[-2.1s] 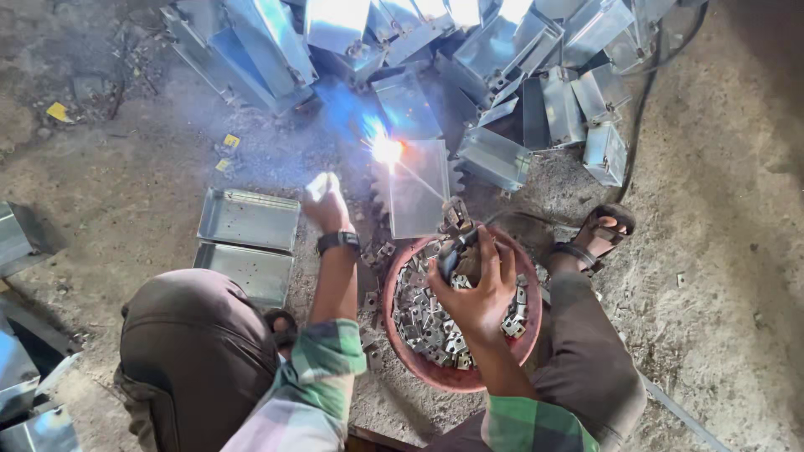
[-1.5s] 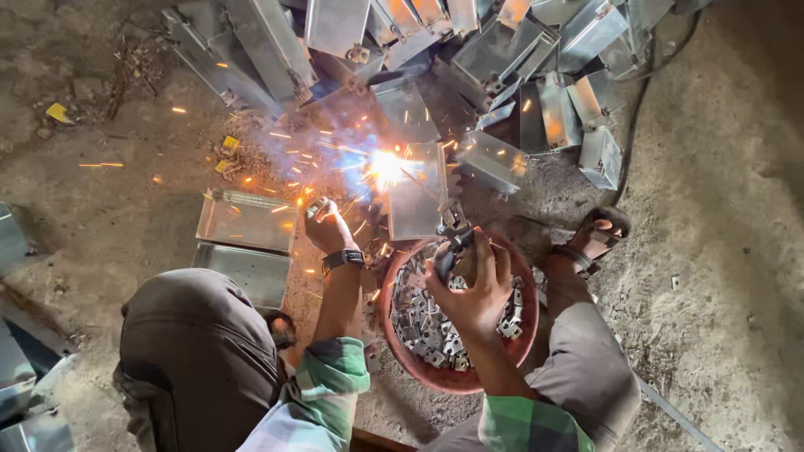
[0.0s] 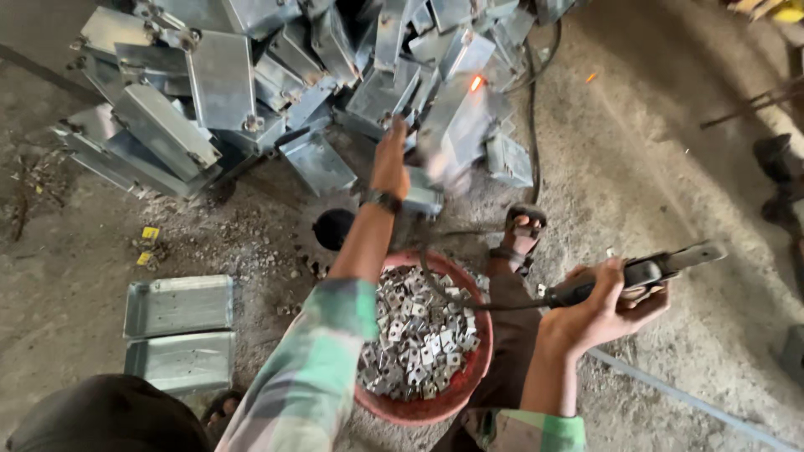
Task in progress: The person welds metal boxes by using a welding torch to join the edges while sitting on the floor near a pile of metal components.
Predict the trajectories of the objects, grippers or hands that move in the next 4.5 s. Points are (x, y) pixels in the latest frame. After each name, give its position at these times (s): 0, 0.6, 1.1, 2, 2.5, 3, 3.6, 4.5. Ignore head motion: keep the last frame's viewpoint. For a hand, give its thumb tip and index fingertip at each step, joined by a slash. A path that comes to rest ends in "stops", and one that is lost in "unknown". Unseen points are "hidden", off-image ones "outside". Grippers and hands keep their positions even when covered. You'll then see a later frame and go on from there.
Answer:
welding electrode holder with rod: (634, 272) (463, 215) (476, 225) (512, 247) (499, 249) (445, 253) (392, 258) (397, 260)
galvanized metal box: (455, 126) (534, 123) stops
galvanized metal box: (178, 306) (178, 308) (203, 234) (340, 233) stops
small metal tab with hole: hidden hidden hidden hidden (387, 325) (303, 211) stops
left hand: (404, 138)/(391, 130) (266, 278)/(232, 278) (208, 236)/(205, 240) (358, 306)/(355, 301) (379, 327)/(390, 319) (296, 228)/(295, 215) (307, 221)/(300, 223) (289, 221)/(287, 217)
right hand: (613, 265)/(653, 270) (444, 233)/(476, 197) (449, 249)/(500, 211) (480, 269)/(535, 229) (466, 269)/(520, 230) (415, 279)/(465, 237) (365, 294)/(412, 245) (369, 290)/(417, 246)

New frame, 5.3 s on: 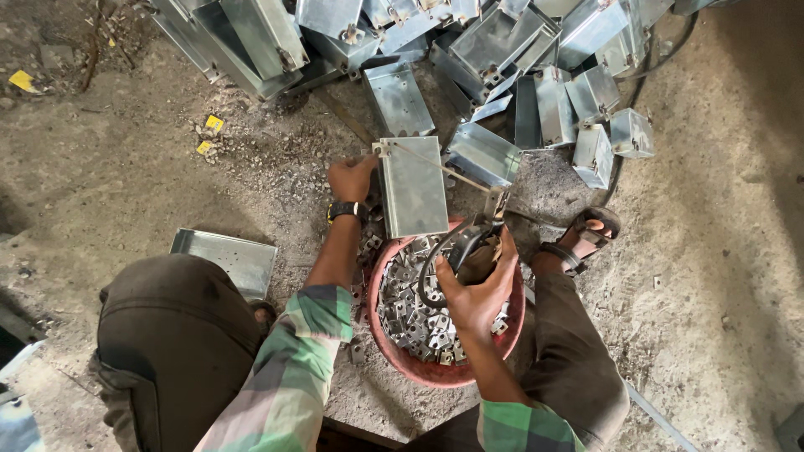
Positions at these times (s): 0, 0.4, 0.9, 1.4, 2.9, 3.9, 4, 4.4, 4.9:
welding electrode holder with rod: (480, 234) (476, 233) (474, 230) (474, 227) (451, 243) (702, 287) (717, 292) (710, 286) (680, 278)
small metal tab with hole: (381, 148) (380, 148) hidden hidden hidden (367, 148) (360, 157) (445, 215) (448, 218)
left hand: (373, 155)/(367, 160) (371, 155)/(369, 160) (367, 156)/(365, 157) (367, 160)/(365, 162) (314, 143)/(305, 141) (433, 234)/(439, 199) (439, 217)/(440, 180) (438, 157)/(397, 116) (436, 332)/(441, 322)
right hand: (441, 260)/(506, 227) (438, 259)/(500, 229) (438, 260)/(499, 227) (439, 260)/(498, 223) (421, 276)/(469, 235) (669, 271)/(735, 291) (681, 275)/(748, 296) (670, 278)/(735, 293) (643, 271)/(716, 283)

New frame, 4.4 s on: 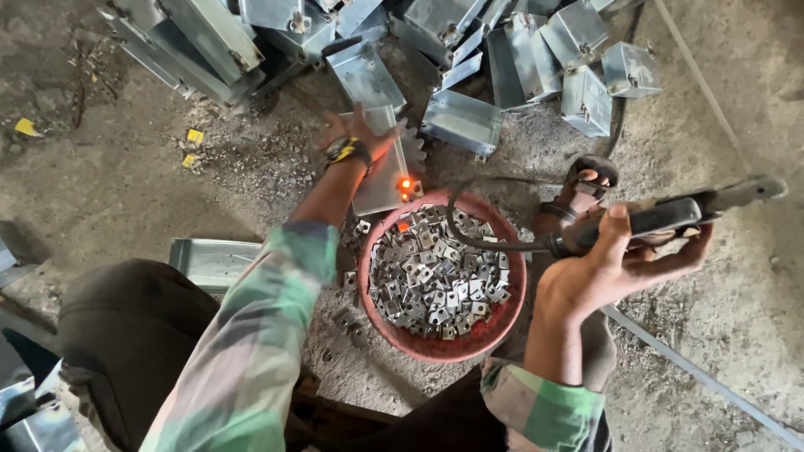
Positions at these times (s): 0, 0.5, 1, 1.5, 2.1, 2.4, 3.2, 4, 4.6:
welding electrode holder with rod: (666, 216) (633, 213) (602, 209) (490, 199) (429, 195) (418, 198) (414, 195) (418, 202) (398, 208)
small metal tab with hole: hidden hidden (348, 248) (347, 141) (345, 137) (342, 132) hidden (346, 131) hidden
left hand: (398, 132)/(352, 99) (434, 310)/(438, 299) (343, 243)/(342, 237) (350, 137)/(341, 132) (344, 145)/(340, 147) (337, 140)/(337, 145) (336, 144)/(334, 141) (339, 139)/(341, 149) (283, 158)/(271, 158)
right hand: (617, 215)/(700, 220) (589, 211)/(676, 212) (555, 211)/(637, 202) (443, 216)/(516, 188) (393, 227)/(452, 189) (386, 228)/(441, 188) (383, 230)/(436, 189) (385, 233)/(436, 195) (375, 246)/(417, 202)

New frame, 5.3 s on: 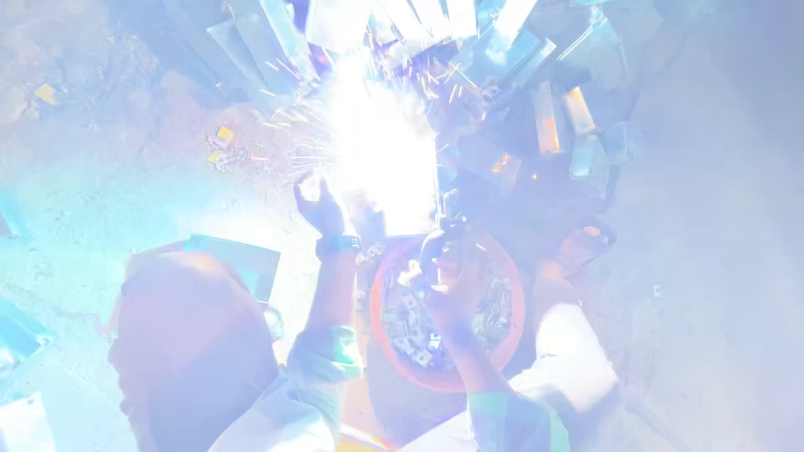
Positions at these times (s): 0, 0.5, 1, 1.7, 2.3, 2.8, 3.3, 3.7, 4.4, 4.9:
welding electrode holder with rod: (446, 236) (614, 255) (665, 283) (718, 320) (681, 296) (677, 296) (673, 285) (665, 286) (619, 265) (503, 241)
galvanized metal box: (407, 188) (407, 188) (421, 197) (555, 83) (573, 68) stops
galvanized metal box: (232, 267) (232, 267) (232, 267) (232, 267) (239, 277) (257, 264) (413, 199) stops
small metal tab with hole: hidden hidden hidden hidden hidden hidden hidden hidden (388, 258) (396, 173)
left hand: (324, 179)/(316, 174) (376, 219)/(385, 227) (395, 222)/(400, 226) (487, 101)/(487, 98) (280, 260)/(273, 283) (295, 239)/(292, 247) (379, 223)/(387, 222) (386, 239)/(389, 236) (381, 260)/(384, 260) (392, 176)/(385, 174)
right hand: (420, 263)/(477, 231) (571, 251)/(643, 256) (638, 271)/(698, 287) (702, 304)/(744, 328) (664, 285)/(705, 302) (661, 284)/(704, 299) (655, 275)/(695, 288) (653, 278)/(694, 285) (594, 264)/(648, 262) (463, 260)/(521, 238)

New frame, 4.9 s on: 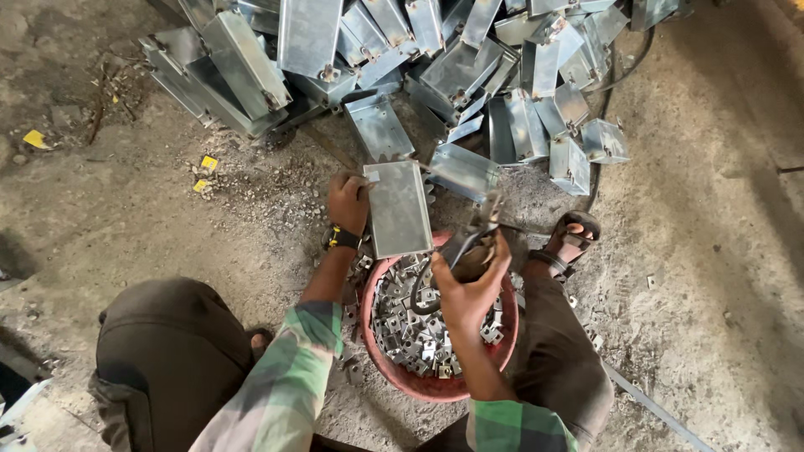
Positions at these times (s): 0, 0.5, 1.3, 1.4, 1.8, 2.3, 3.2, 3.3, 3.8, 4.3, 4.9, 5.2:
welding electrode holder with rod: (477, 235) (449, 229) (444, 229) (443, 229) (440, 228) (441, 227) (427, 234) (426, 234) (426, 236) (423, 234) (598, 236) (685, 273)
small metal tab with hole: (372, 178) (369, 173) (361, 171) (362, 172) hidden hidden (362, 167) (362, 167) hidden hidden (358, 177) (354, 167)
left hand: (370, 183)/(363, 180) (366, 184)/(361, 188) (356, 179)/(354, 184) (356, 179)/(354, 184) (355, 186)/(357, 185) (355, 188)/(354, 182) (323, 170)/(316, 172) (314, 168)/(307, 170) (304, 166)/(299, 165) (303, 167)/(297, 165) (465, 224)/(455, 206) (428, 227)/(448, 220)
right hand: (440, 256)/(495, 231) (413, 256)/(470, 226) (410, 257)/(464, 226) (409, 259)/(463, 226) (407, 260)/(458, 226) (408, 258)/(459, 222) (399, 268)/(439, 230) (400, 268)/(438, 230) (400, 272)/(439, 232) (393, 270)/(437, 231) (559, 229)/(625, 234) (665, 261)/(717, 279)

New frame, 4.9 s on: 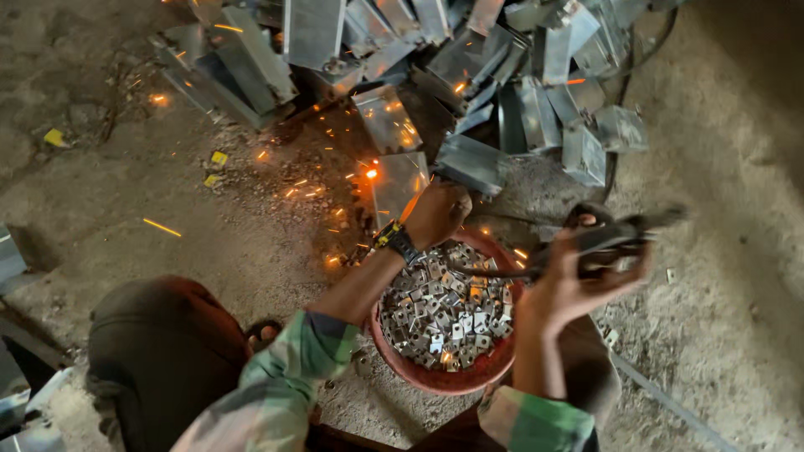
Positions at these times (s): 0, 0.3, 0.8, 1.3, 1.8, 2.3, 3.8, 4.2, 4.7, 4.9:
welding electrode holder with rod: (609, 236) (707, 275) (710, 273) (687, 262) (628, 245) (517, 232) (447, 220) (444, 219) (444, 221) (435, 226)
small metal tab with hole: (363, 175) (360, 164) (403, 199) (441, 230) (441, 230) (441, 230) hidden hidden hidden hidden
small metal tab with hole: hidden hidden hidden hidden (394, 277) (367, 167) hidden hidden (378, 161) (380, 160)
left hand: (473, 221)/(463, 203) (437, 223)/(457, 216) (440, 194)/(423, 158) (383, 245)/(372, 225) (396, 276)/(396, 269) (360, 172)/(359, 172) (371, 178)/(371, 177) (367, 171)/(368, 171) (369, 170)/(369, 171) (370, 167)/(362, 166)
right hand: (566, 229)/(639, 233) (685, 263)/(745, 282) (690, 263)/(746, 281) (665, 254)/(719, 264) (600, 241)/(660, 243) (476, 238)/(538, 219) (415, 250)/(467, 217) (411, 247)/(458, 210) (412, 251)/(459, 220) (410, 258)/(450, 222)

